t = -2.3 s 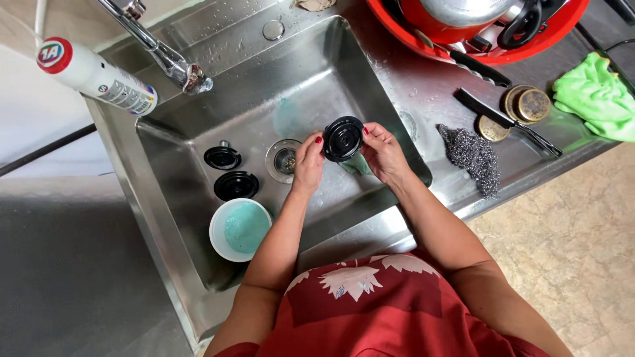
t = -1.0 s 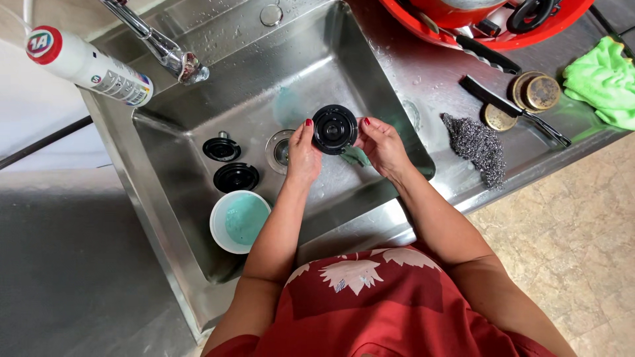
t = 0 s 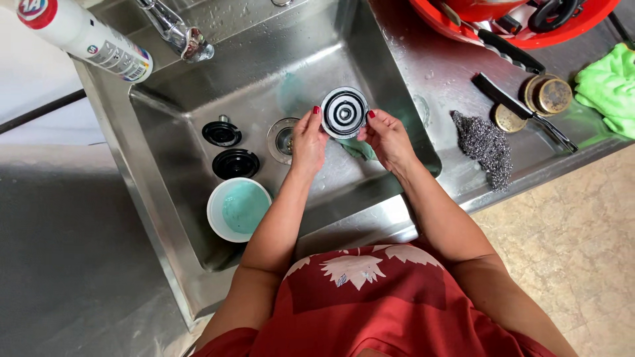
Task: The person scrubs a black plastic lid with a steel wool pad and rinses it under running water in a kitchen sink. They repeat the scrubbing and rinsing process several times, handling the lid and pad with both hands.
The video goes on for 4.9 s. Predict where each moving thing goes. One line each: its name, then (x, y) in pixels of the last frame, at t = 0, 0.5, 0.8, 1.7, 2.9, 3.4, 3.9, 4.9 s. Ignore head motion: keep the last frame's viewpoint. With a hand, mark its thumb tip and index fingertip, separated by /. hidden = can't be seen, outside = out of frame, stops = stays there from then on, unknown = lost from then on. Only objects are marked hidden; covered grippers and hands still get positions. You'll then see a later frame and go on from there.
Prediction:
black round lid with stem: (344, 112) (347, 114) (342, 114) (219, 104) (233, 113) (234, 107) (236, 112) (255, 117)
teal cleaning cloth: (357, 149) (357, 149) (357, 149) (357, 149) (357, 149) (301, 91) (284, 83) (371, 131)
left hand: (318, 108)/(326, 105) (306, 107)/(332, 102) (327, 110)/(328, 106) (201, 111)/(205, 106) (213, 113)/(218, 111) (215, 110)/(220, 106) (217, 114)/(222, 111) (234, 115)/(240, 113)
right hand: (367, 115)/(361, 117) (366, 113)/(359, 112) (361, 117)/(358, 114) (199, 62)/(209, 37) (244, 72)/(260, 70) (314, 115)/(300, 89) (273, 105)/(268, 85) (351, 124)/(359, 123)

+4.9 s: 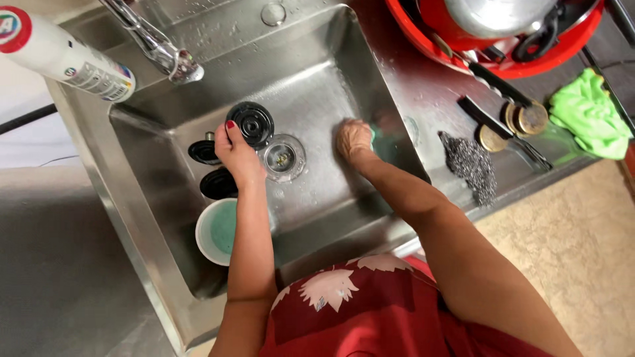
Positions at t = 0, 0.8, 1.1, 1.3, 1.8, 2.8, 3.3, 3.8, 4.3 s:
black round lid with stem: (250, 125) (251, 124) (236, 121) (219, 119) (228, 116) (277, 105) (257, 109) (249, 109) (295, 103)
teal cleaning cloth: (365, 137) (361, 184) (367, 178) stops
left hand: (229, 123)/(235, 120) (228, 122)/(232, 118) (211, 120)/(214, 115) (196, 123)/(202, 117) (207, 121)/(213, 115) (231, 109)/(256, 95) (235, 106)/(229, 92) (196, 110)/(217, 94) (213, 106)/(248, 97)
right hand: (343, 129)/(351, 128) (364, 185)/(356, 189) (328, 148)/(326, 138) (203, 72)/(197, 44) (198, 66)/(191, 48) (294, 88)/(287, 87) (269, 91)/(261, 89) (251, 81)/(251, 85) (308, 80)/(304, 82)

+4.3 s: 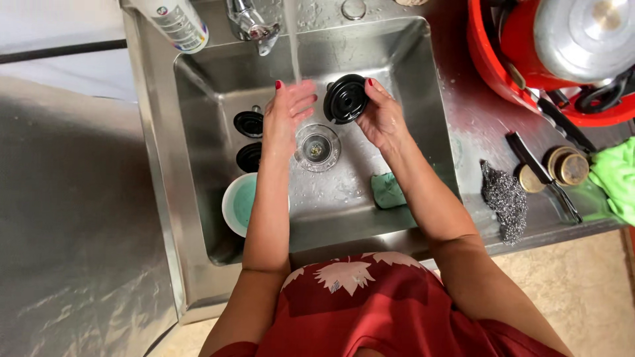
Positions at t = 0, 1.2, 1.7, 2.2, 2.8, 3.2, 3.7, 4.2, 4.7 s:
black round lid with stem: (347, 99) (336, 92) (358, 107) (405, 153) (420, 146) (417, 147) (429, 149) stops
steel wool pad: (505, 200) (505, 200) (505, 200) (505, 200) (497, 187) (486, 180) (479, 181) (474, 162) (471, 178)
left hand: (276, 81)/(308, 82) (306, 90)/(310, 77) (342, 107)/(337, 89) (402, 141)/(400, 132) (417, 132)/(417, 125) (432, 135)/(419, 131) (444, 134)/(427, 132) stops
right hand: (366, 81)/(362, 82) (360, 82)/(353, 77) (382, 112)/(375, 102) (467, 179)/(472, 171) (482, 173)/(492, 161) (466, 163)/(466, 161) (462, 157)/(466, 158) (464, 141)/(461, 145) (453, 159)/(454, 159)

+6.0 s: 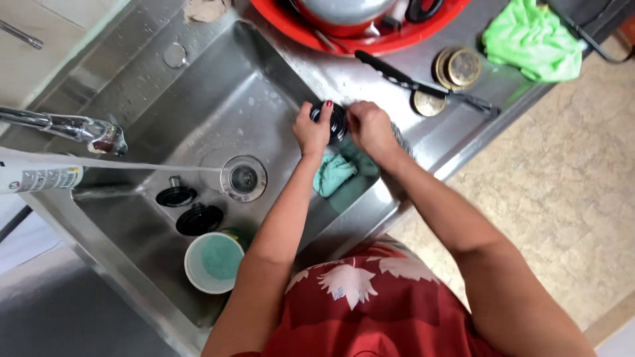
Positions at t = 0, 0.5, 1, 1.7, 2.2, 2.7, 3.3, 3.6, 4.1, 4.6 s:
black round lid with stem: (329, 122) (326, 124) (305, 143) (174, 158) (197, 150) (189, 152) (187, 166) (181, 168) (176, 159) (187, 164)
steel wool pad: (377, 129) (398, 130) (401, 144) (395, 138) stops
left hand: (327, 102)/(315, 106) (326, 105)/(315, 112) (281, 131)/(289, 135) (149, 146)/(156, 141) (159, 137)/(179, 136) (147, 152)/(164, 140) (161, 131)/(167, 133) (164, 146)/(179, 136) (158, 146)/(171, 157) (154, 148)/(175, 143)
right hand: (346, 121)/(350, 122) (372, 118)/(377, 117) (364, 128)/(372, 124) (188, 160)/(181, 154) (219, 150)/(218, 150) (215, 148)/(211, 148) (186, 164)/(182, 161) (161, 160)/(152, 154) (179, 158)/(195, 159) (181, 170)/(172, 138)

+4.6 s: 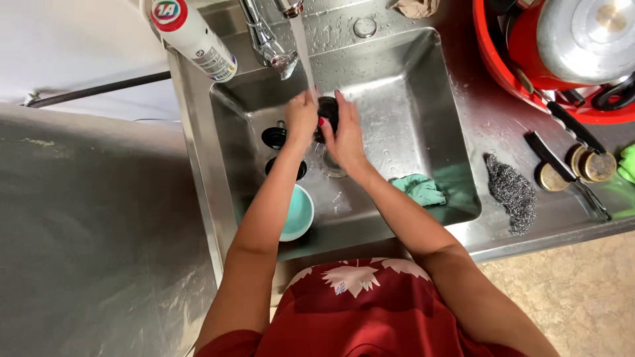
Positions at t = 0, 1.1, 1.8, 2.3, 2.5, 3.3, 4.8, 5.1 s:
black round lid with stem: (326, 117) (332, 110) (330, 121) (329, 128) (334, 124) (323, 120) (324, 30) (324, 30)
black round lid with stem: (274, 137) (274, 137) (274, 137) (274, 137) (274, 137) (274, 137) (329, 118) (333, 116)
left hand: (309, 90)/(322, 95) (317, 87)/(322, 84) (330, 86)/(329, 86) (308, 80)/(316, 94) (322, 83)/(330, 104) (312, 106)/(311, 109) (320, 104)/(320, 100) (321, 99)/(320, 99)
right hand: (324, 119)/(336, 90) (321, 126)/(349, 85) (311, 101)/(315, 102) (325, 133)/(327, 119) (338, 122)/(339, 107) (335, 118)/(335, 113) (340, 110)/(336, 109) (342, 114)/(344, 107)

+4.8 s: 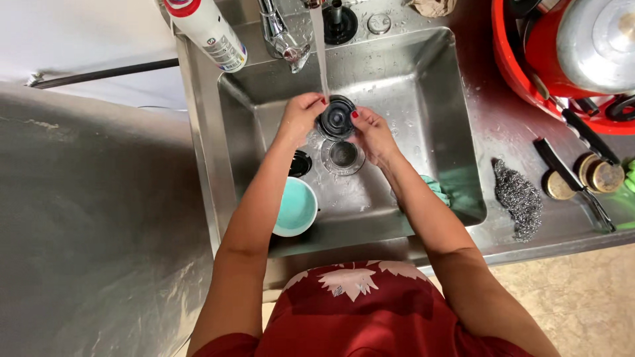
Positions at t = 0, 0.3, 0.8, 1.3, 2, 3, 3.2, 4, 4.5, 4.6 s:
black round lid with stem: (336, 117) (341, 115) (349, 116) (340, 117) (351, 121) (329, 126) (338, 128) (356, 103) (372, 15) (371, 15)
left hand: (328, 102)/(328, 98) (329, 97)/(328, 97) (310, 86)/(341, 98) (335, 104)/(334, 95) (340, 98)/(341, 95) (319, 99)/(320, 109) (330, 104)/(329, 115) (329, 104)/(330, 101) (318, 169)/(292, 140) (316, 168)/(296, 139)
right hand: (348, 110)/(344, 109) (350, 114)/(353, 107) (367, 114)/(362, 107) (340, 119)/(349, 109) (369, 111)/(362, 109) (318, 117)/(328, 114) (337, 118)/(340, 117) (364, 110)/(365, 102) (373, 26)/(370, 15) (373, 30)/(367, 19)

